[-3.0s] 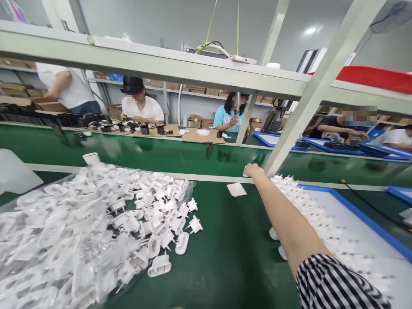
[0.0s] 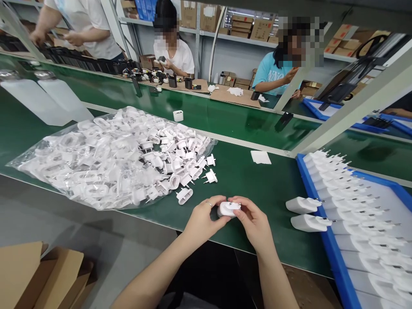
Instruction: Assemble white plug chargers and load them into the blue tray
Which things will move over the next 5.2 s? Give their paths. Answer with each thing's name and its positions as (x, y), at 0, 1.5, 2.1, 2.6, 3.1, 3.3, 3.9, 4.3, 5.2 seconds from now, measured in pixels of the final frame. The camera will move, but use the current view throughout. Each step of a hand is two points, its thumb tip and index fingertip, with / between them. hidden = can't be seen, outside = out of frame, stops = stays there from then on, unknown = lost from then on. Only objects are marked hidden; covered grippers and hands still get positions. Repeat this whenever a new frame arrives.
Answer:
white charger body: (227, 212) (231, 212) (231, 212) (274, 220) (315, 228) stops
white charger body: (178, 115) (178, 115) (178, 115) (230, 123) (240, 126) (246, 126) (246, 207) (245, 217) (243, 219)
white pronged plug cap: (230, 207) (232, 208) (231, 209) (270, 217) (329, 229) stops
white pronged plug cap: (185, 196) (185, 196) (185, 196) (185, 196) (185, 196) (185, 196) (185, 196) (185, 196) (251, 211)
left hand: (227, 215)/(227, 200) (226, 217)/(223, 212) (224, 222)/(223, 215) (225, 135)/(225, 123) (238, 131)/(234, 121) (242, 130)/(239, 126) (238, 210)/(238, 202) (217, 217)/(214, 195) (243, 223)/(241, 198)
right hand: (235, 208)/(232, 202) (235, 215)/(231, 209) (236, 215)/(231, 212) unknown

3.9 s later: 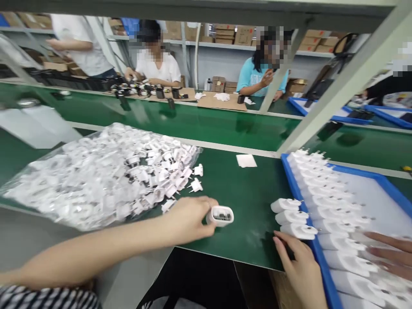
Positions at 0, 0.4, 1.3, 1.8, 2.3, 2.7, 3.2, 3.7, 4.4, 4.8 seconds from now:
white plug charger: (285, 206) (285, 206) (285, 206) (285, 206) (285, 206) (285, 206) (285, 206) (298, 200) (306, 198) (306, 198)
white plug charger: (291, 218) (291, 218) (291, 218) (291, 218) (291, 218) (291, 218) (291, 218) (307, 217) (321, 211) outside
white charger body: (297, 230) (297, 230) (297, 230) (297, 230) (297, 230) (297, 230) (297, 230) (304, 227) (318, 222) outside
white charger body: (221, 215) (227, 224) (225, 226) (226, 226) (236, 224) (229, 224) (298, 243) (303, 241) (318, 237) outside
white pronged plug cap: (169, 206) (169, 206) (235, 217) (231, 221) (230, 221) (230, 220) (304, 243) (306, 239) (321, 235) outside
left hand: (215, 219)/(217, 211) (199, 228)/(196, 205) (222, 231)/(221, 206) (226, 231)/(228, 217) unknown
right hand: (277, 238)/(273, 233) (244, 241)/(246, 231) (236, 222)/(232, 217) (231, 225)/(226, 219) (239, 229)/(233, 231) (239, 231)/(230, 224) (319, 271)/(321, 243) outside outside outside

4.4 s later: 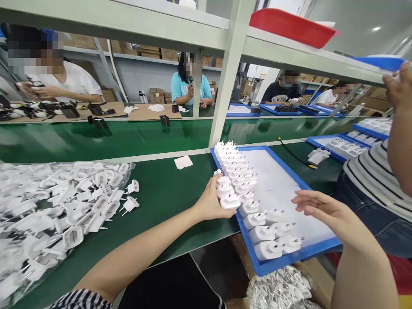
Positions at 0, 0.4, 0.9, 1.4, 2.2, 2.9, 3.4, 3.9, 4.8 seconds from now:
white plug charger: (218, 174) (218, 174) (218, 174) (218, 177) (280, 198) (240, 147) hidden hidden hidden
white plug charger: (223, 183) (282, 177) hidden hidden hidden hidden hidden hidden hidden
white charger body: (226, 191) (287, 186) hidden hidden hidden hidden hidden hidden hidden
white charger body: (230, 202) (291, 196) (268, 204) (266, 205) hidden hidden hidden hidden hidden
white charger body: outside outside outside outside outside outside (91, 141) (82, 246) (45, 250)
white pronged plug cap: (232, 199) (295, 195) (271, 202) (268, 203) hidden hidden hidden hidden hidden
white pronged plug cap: (130, 204) (130, 204) (130, 204) (130, 204) (130, 204) (130, 204) (130, 204) (130, 204) (152, 203)
left hand: (234, 210)/(223, 172) (297, 212)/(281, 166) (276, 196)/(272, 170) (221, 187)/(220, 170) (293, 215)/(276, 194) (103, 179)/(109, 181) (106, 150)/(107, 146) (126, 256)/(142, 234) (119, 250)/(120, 231)
right hand: (300, 202)/(293, 192) (285, 212)/(273, 183) (270, 209)/(258, 188) (267, 214)/(251, 200) (278, 213)/(278, 197) (237, 149)/(238, 146) unknown

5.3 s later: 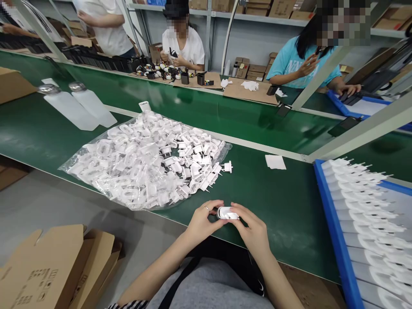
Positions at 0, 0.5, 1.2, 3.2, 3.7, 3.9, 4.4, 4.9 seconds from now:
white charger body: (225, 214) (227, 215) (229, 214) (319, 213) stops
white charger body: (145, 106) (145, 106) (145, 106) (240, 123) (244, 214) stops
white pronged plug cap: (229, 213) (227, 212) (229, 212) (328, 212) stops
white pronged plug cap: hidden hidden hidden hidden hidden hidden (201, 179) (249, 213)
left hand: (224, 218)/(224, 204) (224, 219)/(225, 209) (220, 219)/(221, 216) (230, 132)/(234, 123) (236, 216)/(236, 195) (207, 186)/(206, 179) (206, 185)/(206, 181) (246, 201)/(249, 198)

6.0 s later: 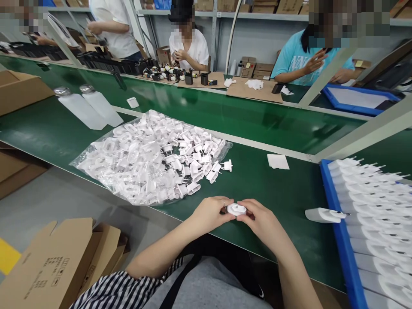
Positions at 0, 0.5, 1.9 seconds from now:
white charger body: (236, 211) (246, 203) (237, 223)
white pronged plug cap: (237, 208) hidden (238, 220)
left hand: (235, 215)/(237, 206) (232, 209)/(237, 206) (235, 227)/(236, 222)
right hand: (241, 213)/(235, 207) (248, 204)/(244, 208) unknown

